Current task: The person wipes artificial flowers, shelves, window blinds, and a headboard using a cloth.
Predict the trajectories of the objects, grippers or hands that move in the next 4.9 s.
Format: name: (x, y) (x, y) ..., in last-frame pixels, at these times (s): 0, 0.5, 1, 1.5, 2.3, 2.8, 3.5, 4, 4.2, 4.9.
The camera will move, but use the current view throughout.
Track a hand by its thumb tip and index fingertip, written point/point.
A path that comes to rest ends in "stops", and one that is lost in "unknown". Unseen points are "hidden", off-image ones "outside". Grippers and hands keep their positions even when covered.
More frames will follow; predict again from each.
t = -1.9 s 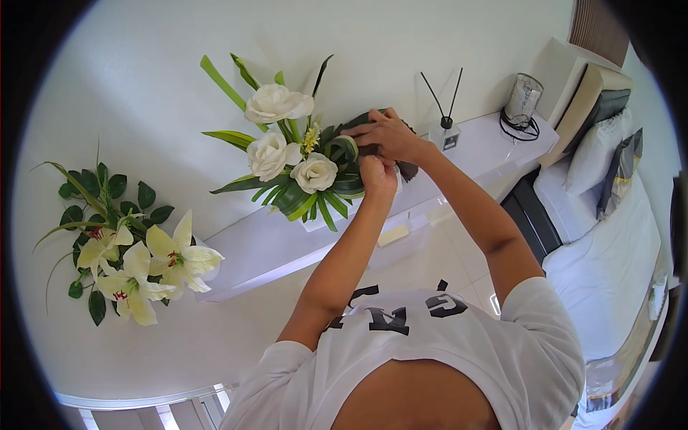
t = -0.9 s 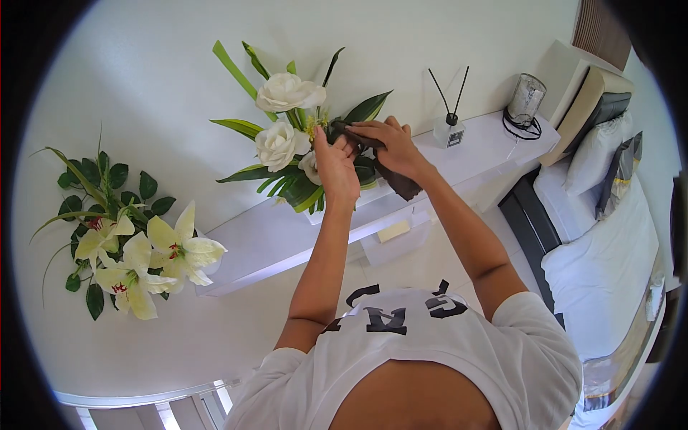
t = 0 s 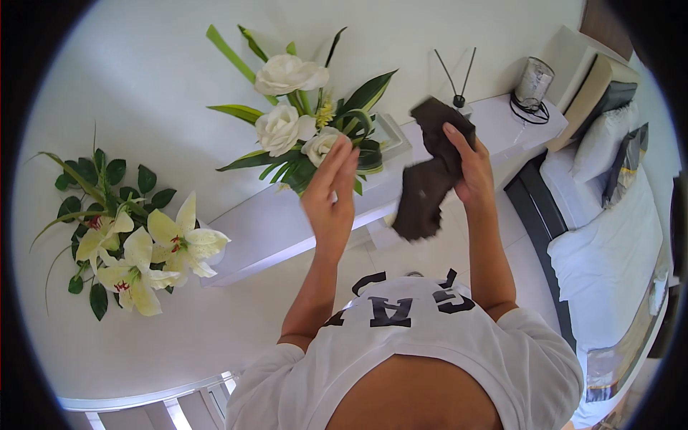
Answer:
dark brown cleaning cloth: (432, 170) (303, 192) (301, 243) (329, 232) (335, 234) (325, 237) (318, 250) (313, 240) (295, 262) (399, 197)
left hand: (352, 170)/(336, 144) (265, 195)/(283, 184) (242, 176)/(258, 174) (269, 168)/(263, 152) (270, 174)/(262, 160) (269, 183)/(257, 171) (270, 181)/(255, 165) (270, 174)/(255, 156) (267, 179)/(247, 164) (366, 178)/(373, 174)
right hand: (444, 130)/(439, 122) (316, 213)/(300, 180) (296, 208)/(299, 179) (290, 187)/(287, 157) (301, 191)/(295, 162) (281, 194)/(263, 177) (277, 203)/(265, 190) (264, 225)/(246, 204) (278, 228)/(248, 206) (389, 164)/(379, 152)

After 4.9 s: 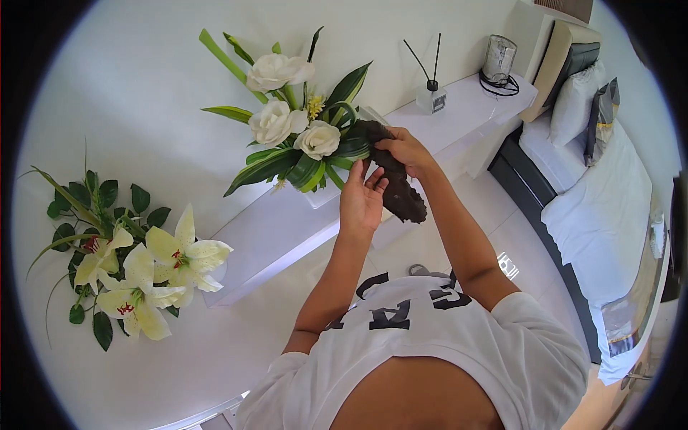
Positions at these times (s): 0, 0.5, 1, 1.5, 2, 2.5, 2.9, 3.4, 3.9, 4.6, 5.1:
dark brown cleaning cloth: (393, 177) (418, 164) (366, 150) (389, 181) (402, 169) (313, 248) (303, 231) (294, 214) (295, 222) (314, 248) (427, 170)
left hand: (361, 162)/(367, 158) (352, 159)/(360, 149) (350, 155)/(358, 148) (348, 146)/(353, 144) (352, 180)/(357, 175) (211, 200)/(225, 186) (204, 148)/(233, 142) (226, 165)/(262, 153) (219, 165)/(258, 143) (251, 184)/(255, 174) (299, 185)/(291, 179)
right hand: (379, 147)/(368, 138) (378, 167)/(345, 159) (378, 171)/(350, 151) (379, 153)/(366, 132) (408, 143)/(393, 116) (302, 204)/(296, 215) (245, 196)/(231, 179) (262, 173)/(266, 144) (253, 181)/(249, 155) (313, 201)/(296, 194) (435, 125)/(424, 125)

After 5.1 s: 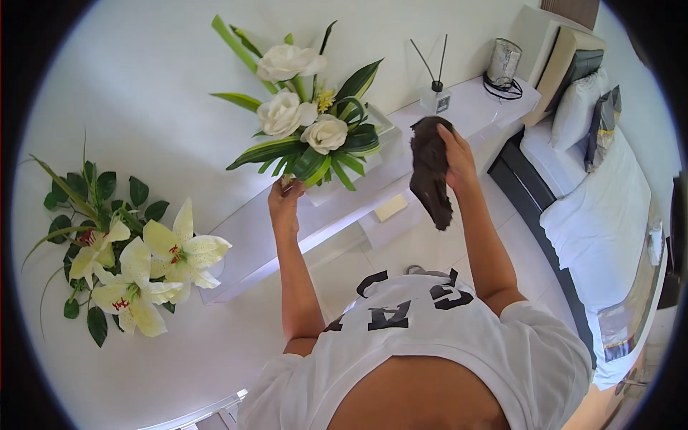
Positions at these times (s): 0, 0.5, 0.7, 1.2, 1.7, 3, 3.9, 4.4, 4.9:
dark brown cleaning cloth: (431, 170) (411, 147) (413, 153) (413, 150) (424, 196) (627, 234) (620, 207) (631, 222) (610, 39)
white rose arrangement in a dish: (313, 121) (312, 122) (312, 123) (315, 114) (338, 123) (625, 151) hidden hidden hidden
left hand: (302, 182)/(293, 176) (296, 176)/(297, 176) (293, 174)/(295, 175) (304, 159)/(299, 157) (294, 155)/(303, 140) (574, 149)/(571, 143) (606, 55)/(606, 53) (596, 23)/(595, 22) unknown
right hand: (440, 125)/(429, 125) (376, 117)/(364, 113) (374, 110)/(363, 105) (378, 112)/(367, 100) (454, 120)/(427, 117) (640, 192)/(631, 189) (635, 200)/(626, 189) (641, 224)/(638, 214) unknown

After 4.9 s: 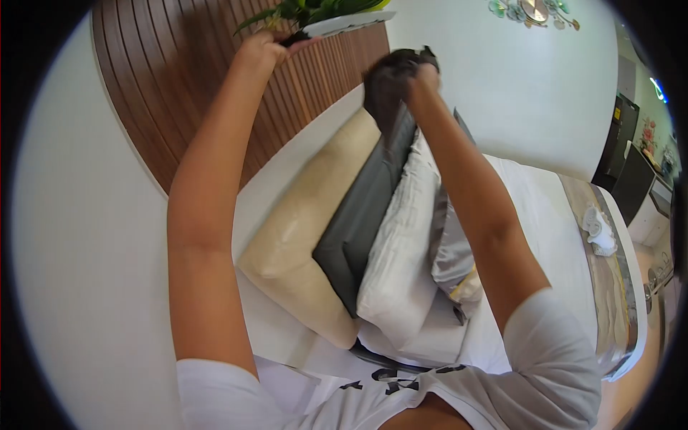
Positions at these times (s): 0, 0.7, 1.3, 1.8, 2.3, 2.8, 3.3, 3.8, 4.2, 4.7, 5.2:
dark brown cleaning cloth: (391, 86) (301, 130) (349, 91) (317, 129) (325, 126) (324, 127) (324, 128) (326, 126) (323, 130) (315, 135) (306, 135)
white rose arrangement in a dish: (320, 13) (338, 25) (342, 42) (348, 53) (346, 65) (345, 69) (346, 75) (351, 76) (352, 70) stops
left hand: (279, 33)/(290, 32) (304, 41)/(309, 42) (313, 59)/(318, 61) (328, 77)/(334, 79) (328, 83)/(336, 84) (328, 91)/(332, 91) (332, 98)/(333, 98) (332, 100)/(334, 98) (333, 96)/(334, 94) (341, 94)/(338, 93) (337, 96)/(337, 102)
right hand: (424, 59)/(417, 57) (308, 139)/(307, 129) (340, 96)/(346, 90) (291, 159)/(288, 140) (287, 159)/(281, 133) (291, 151)/(278, 134) (288, 150)/(278, 136) (290, 147)/(281, 132) (288, 149)/(281, 133) (285, 159)/(275, 138) (283, 152)/(283, 124)

